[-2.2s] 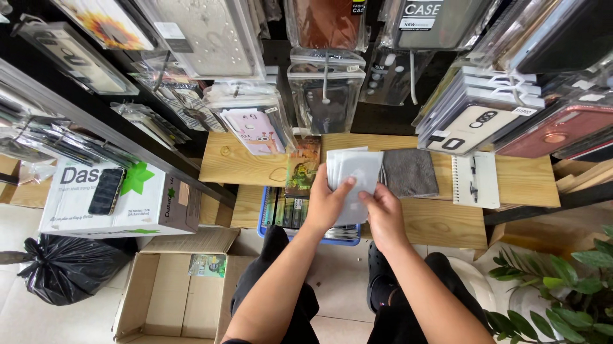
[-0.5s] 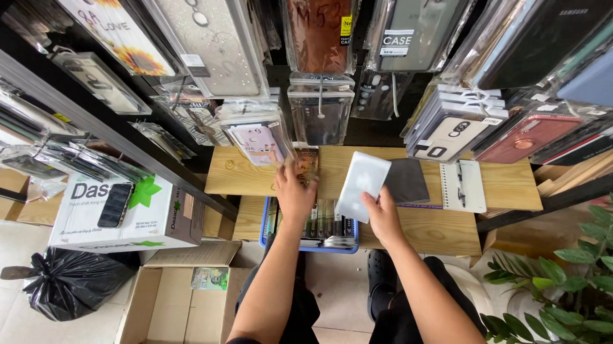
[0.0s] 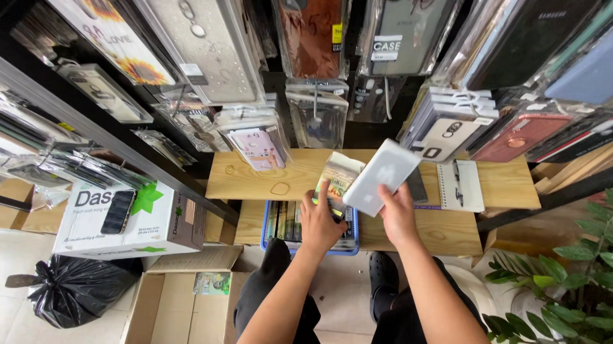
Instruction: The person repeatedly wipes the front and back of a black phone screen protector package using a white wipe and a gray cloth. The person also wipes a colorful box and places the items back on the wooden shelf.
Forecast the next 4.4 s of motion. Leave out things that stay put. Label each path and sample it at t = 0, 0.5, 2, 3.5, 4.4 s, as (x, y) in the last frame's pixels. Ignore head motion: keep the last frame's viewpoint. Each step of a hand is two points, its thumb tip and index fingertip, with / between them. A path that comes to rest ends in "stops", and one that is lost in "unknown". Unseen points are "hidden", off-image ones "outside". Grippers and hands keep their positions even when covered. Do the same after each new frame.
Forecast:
stack of white screen protector sleeves: (381, 177) (425, 157) hidden hidden hidden
holographic screen protector box: (335, 187) (363, 196) (363, 192) (352, 235) (348, 239)
left hand: (340, 227)/(324, 183) (349, 232)/(348, 186) (362, 225)/(337, 180) (340, 201)/(345, 197) (340, 201)/(344, 201)
right hand: (380, 186)/(385, 176) (420, 168)/(432, 151) (383, 187)/(397, 178) (369, 195)/(365, 196) (361, 197)/(360, 199)

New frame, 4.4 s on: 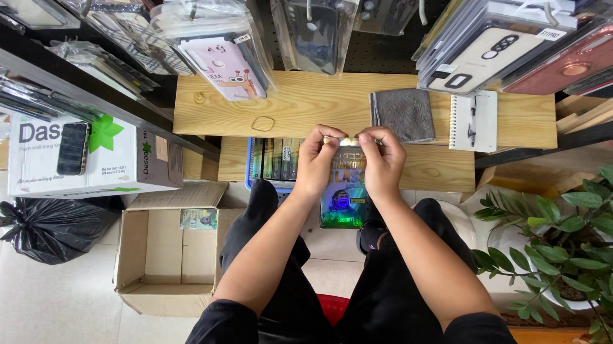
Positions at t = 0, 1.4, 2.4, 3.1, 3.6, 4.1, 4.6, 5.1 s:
holographic screen protector box: (345, 185) (316, 194) (258, 341) outside stops
gray cloth: (402, 115) (374, 135) outside outside outside outside outside (341, 343)
left hand: (336, 138)/(341, 139) (279, 147)/(294, 125) (224, 297)/(226, 270) (333, 330)/(323, 324) (333, 325)/(319, 309) (317, 301)/(309, 298) (302, 272)/(306, 254) (319, 294)/(312, 265)
right hand: (362, 133)/(361, 136) (399, 137)/(401, 137) (399, 310)/(389, 318) (378, 342)/(371, 327) (382, 331)/(389, 317) outside/(386, 309) (360, 310)/(348, 293) (386, 288)/(382, 279)

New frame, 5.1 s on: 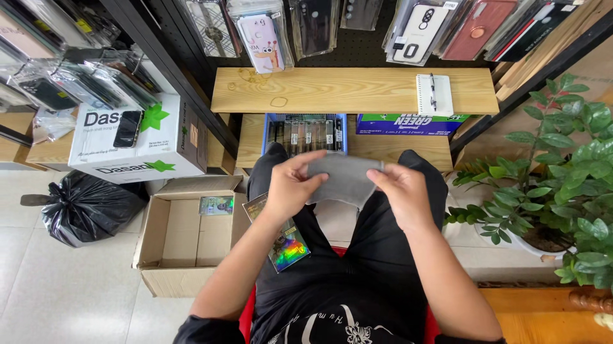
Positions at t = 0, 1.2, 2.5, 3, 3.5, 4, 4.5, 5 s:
holographic screen protector box: (281, 236) (281, 236) (313, 232) (306, 201) (295, 205) (302, 194) (294, 206) (296, 201)
gray cloth: (343, 180) (375, 94) (328, 192) (318, 223) (361, 208) (311, 217) (362, 211) (330, 212)
left hand: (327, 178)/(321, 155) (340, 59)/(330, 51) (300, 195)/(309, 168) (275, 173)/(299, 162) (263, 172)/(284, 162) (271, 170)/(295, 159) (269, 176)/(281, 150) (268, 175)/(271, 160)
right hand: (374, 170)/(371, 170) (430, 69)/(426, 64) (319, 224)/(316, 198) (308, 264)/(294, 239) (382, 202)/(372, 217) (302, 261)/(283, 231) (379, 191)/(369, 198) (332, 233)/(325, 203)

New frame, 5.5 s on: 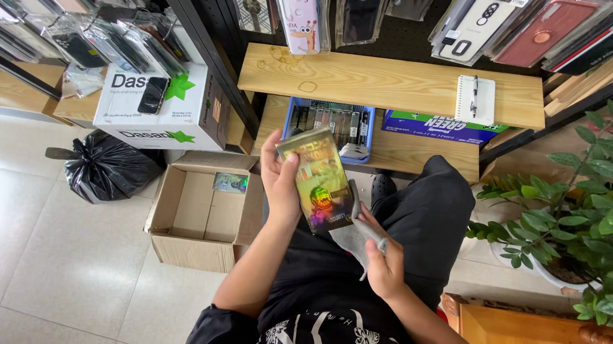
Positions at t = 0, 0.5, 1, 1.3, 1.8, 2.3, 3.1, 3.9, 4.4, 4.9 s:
holographic screen protector box: (318, 182) (328, 192) (338, 203) (340, 210) (324, 202) (298, 175) (313, 198) (311, 168) (314, 168) (308, 132)
gray cloth: (358, 234) (353, 192) (385, 203) (374, 202) (348, 193) (359, 227) (357, 223) (346, 216) (365, 199) (351, 210)
left hand: (290, 155)/(278, 136) (351, 206)/(342, 191) (333, 192)/(326, 168) (320, 173)/(313, 157) (300, 161)/(340, 160) (245, 143)/(275, 127) (278, 153)/(309, 144) (255, 140)/(266, 142) (255, 152)/(265, 141) (269, 154)/(268, 123)
right hand: (369, 241)/(361, 218) (340, 238)/(335, 198) (393, 203)/(380, 199) (382, 203)/(369, 210) (334, 230)/(331, 196) (360, 241)/(351, 220) (358, 229)/(347, 201) (340, 229)/(347, 199) (369, 208)/(368, 178) (377, 205)/(364, 193)

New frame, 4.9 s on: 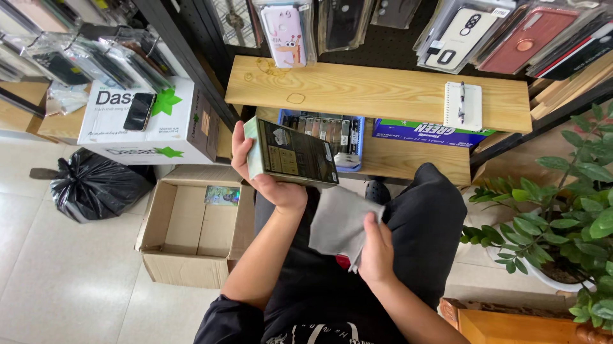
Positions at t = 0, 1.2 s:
holographic screen protector box: (292, 153) (334, 93)
gray cloth: (343, 224) (365, 143)
left hand: (253, 179)/(251, 146) (314, 78)/(324, 68)
right hand: (368, 217)/(356, 205) (367, 117)/(363, 127)

